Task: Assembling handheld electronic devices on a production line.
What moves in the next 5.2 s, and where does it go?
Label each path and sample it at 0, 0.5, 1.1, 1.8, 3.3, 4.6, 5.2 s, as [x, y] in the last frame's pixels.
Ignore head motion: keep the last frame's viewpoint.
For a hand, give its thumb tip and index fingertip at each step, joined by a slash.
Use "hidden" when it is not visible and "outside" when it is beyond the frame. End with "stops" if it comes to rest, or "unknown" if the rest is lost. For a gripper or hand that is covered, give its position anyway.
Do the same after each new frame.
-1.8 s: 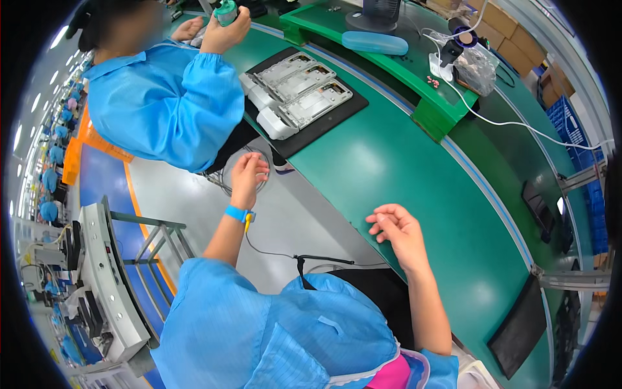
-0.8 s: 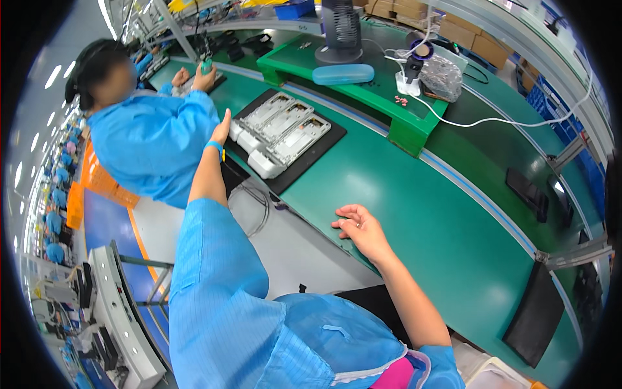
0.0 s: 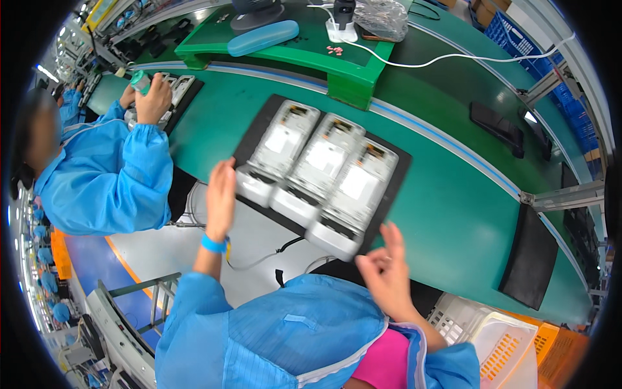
black rectangular mat: [319, 178] [392, 197] [403, 199] stops
gray device housing: [278, 149] [386, 190] stops
gray device housing: [319, 167] [428, 203] stops
gray device housing: [354, 196] [458, 220] [460, 215] stops
left hand: [231, 172]/[231, 161] [321, 79]/[321, 74] [337, 50]/[329, 47] [375, 56]/[380, 62] [430, 150]/[428, 147] [424, 145]/[423, 140] [434, 173]/[438, 170]
right hand: [361, 259]/[392, 224] [480, 233]/[478, 229] [483, 237]/[478, 232] [501, 196]/[497, 188] [456, 224]/[458, 223] [459, 227]/[456, 221] [466, 226]/[457, 212]

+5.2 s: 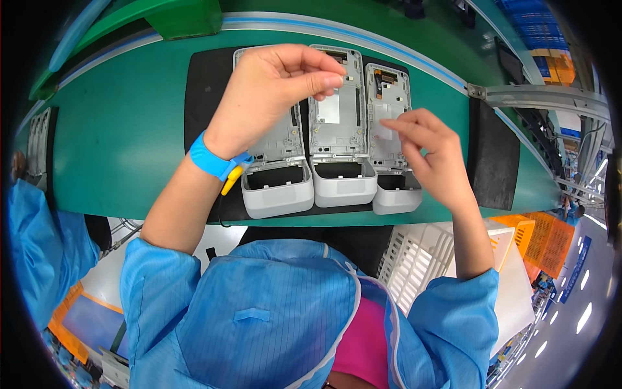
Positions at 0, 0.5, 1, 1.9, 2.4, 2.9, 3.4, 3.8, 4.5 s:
left hand: [333, 81]/[340, 74] [342, 107]/[344, 88] [316, 69]/[315, 49] [301, 45]/[292, 36] [288, 36]/[284, 29] outside outside [246, 135]/[243, 131] [246, 130]/[243, 125]
right hand: [405, 140]/[387, 125] [362, 111]/[362, 102] [348, 130]/[350, 124] [341, 133]/[340, 129] [346, 147]/[339, 136] [383, 129]/[370, 110] [389, 127]/[378, 107] [396, 146]/[387, 131] [417, 160]/[412, 146]

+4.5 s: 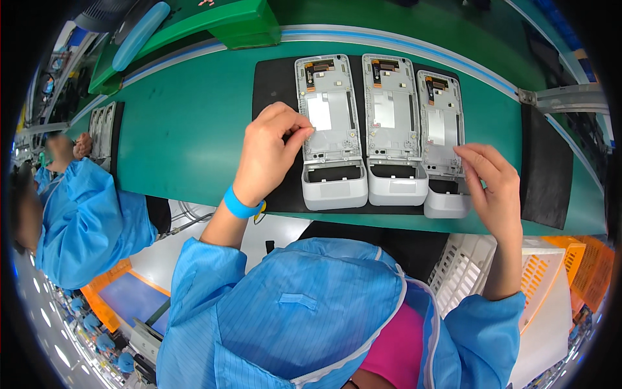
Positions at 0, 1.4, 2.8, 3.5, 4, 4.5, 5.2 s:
left hand: [307, 132]/[304, 127] [278, 156]/[309, 132] [249, 176]/[267, 154] [251, 180]/[265, 164] [251, 183]/[262, 167] stops
right hand: [467, 166]/[461, 150] [483, 170]/[476, 155] [467, 149]/[449, 119] [470, 148]/[449, 118] [468, 147]/[454, 114] [447, 106]/[447, 84] [435, 115]/[433, 83]

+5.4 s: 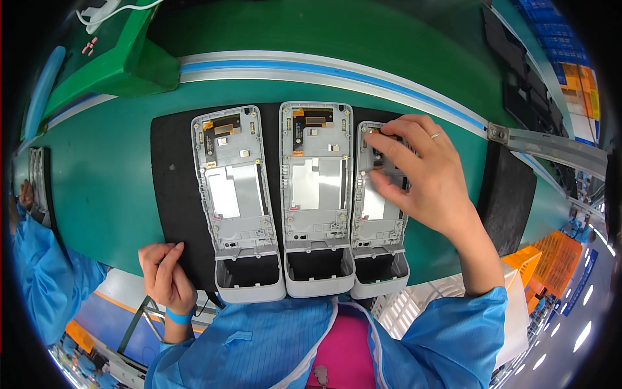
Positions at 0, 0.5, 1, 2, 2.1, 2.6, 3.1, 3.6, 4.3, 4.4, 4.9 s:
gray device housing: [237, 201] [237, 201] [237, 201] [237, 201] [237, 201] [237, 201] [237, 201] [243, 199] [241, 211] [243, 211] [221, 197]
gray device housing: [317, 196] [317, 196] [317, 196] [317, 196] [317, 196] [317, 196] [317, 196] [321, 198] [307, 210] [309, 210] [394, 219]
gray device housing: [381, 210] [381, 210] [381, 210] [381, 210] [381, 210] [381, 210] [381, 210] [382, 207] [372, 218] [373, 219] [422, 234]
left hand: [175, 260]/[178, 245] [178, 257]/[181, 245] [180, 258]/[183, 245] [186, 256]/[187, 243] [187, 258]/[187, 244] [183, 254]/[184, 241] [191, 268]/[192, 258] [303, 296]/[291, 264] [296, 310]/[282, 277] [295, 309]/[283, 276] [297, 293]/[274, 257]
right hand: [382, 172]/[380, 138] [385, 160]/[379, 140] [340, 126]/[338, 113] [257, 131]/[249, 112] [257, 128]/[249, 113] [264, 126]/[243, 112] [386, 305]/[397, 268] [332, 298]/[346, 262] [312, 304]/[336, 276] [311, 302]/[344, 281] [410, 341]/[425, 288]

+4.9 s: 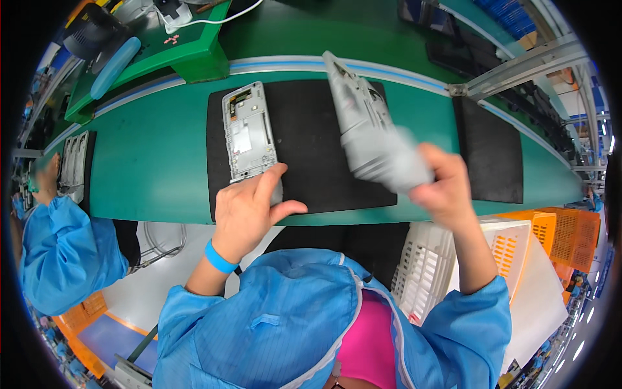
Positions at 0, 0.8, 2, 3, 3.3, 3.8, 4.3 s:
gray device housing: [250, 139] [259, 137] [253, 126] [262, 132] [259, 133] [364, 189] [483, 314]
gray device housing: [362, 122] [555, 319] [426, 335] [424, 336] [425, 334] [442, 341] [442, 341]
gray device housing: [387, 131] [574, 331] [447, 334] stops
left hand: [306, 211]/[286, 169] [288, 182]/[283, 170] [265, 160]/[262, 147] [271, 164]/[268, 151] [270, 166]/[267, 154] [342, 244]/[353, 231] [430, 355]/[461, 347]

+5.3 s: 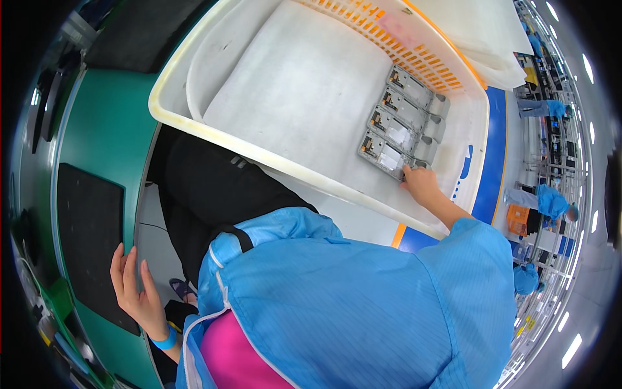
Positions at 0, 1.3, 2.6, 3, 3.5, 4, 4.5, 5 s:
black rectangular mat: [92, 243] [121, 48] [117, 40] hidden hidden hidden hidden hidden
gray device housing: [391, 159] [275, 204] hidden hidden hidden hidden hidden hidden
left hand: [140, 264]/[133, 250] [84, 163]/[64, 148] [88, 196]/[81, 186] [94, 212]/[94, 210] unknown
right hand: [401, 186]/[408, 174] outside outside [99, 202]/[88, 212] [95, 180]/[83, 184] [98, 178]/[86, 181] [97, 176]/[84, 179] [96, 171]/[84, 175]

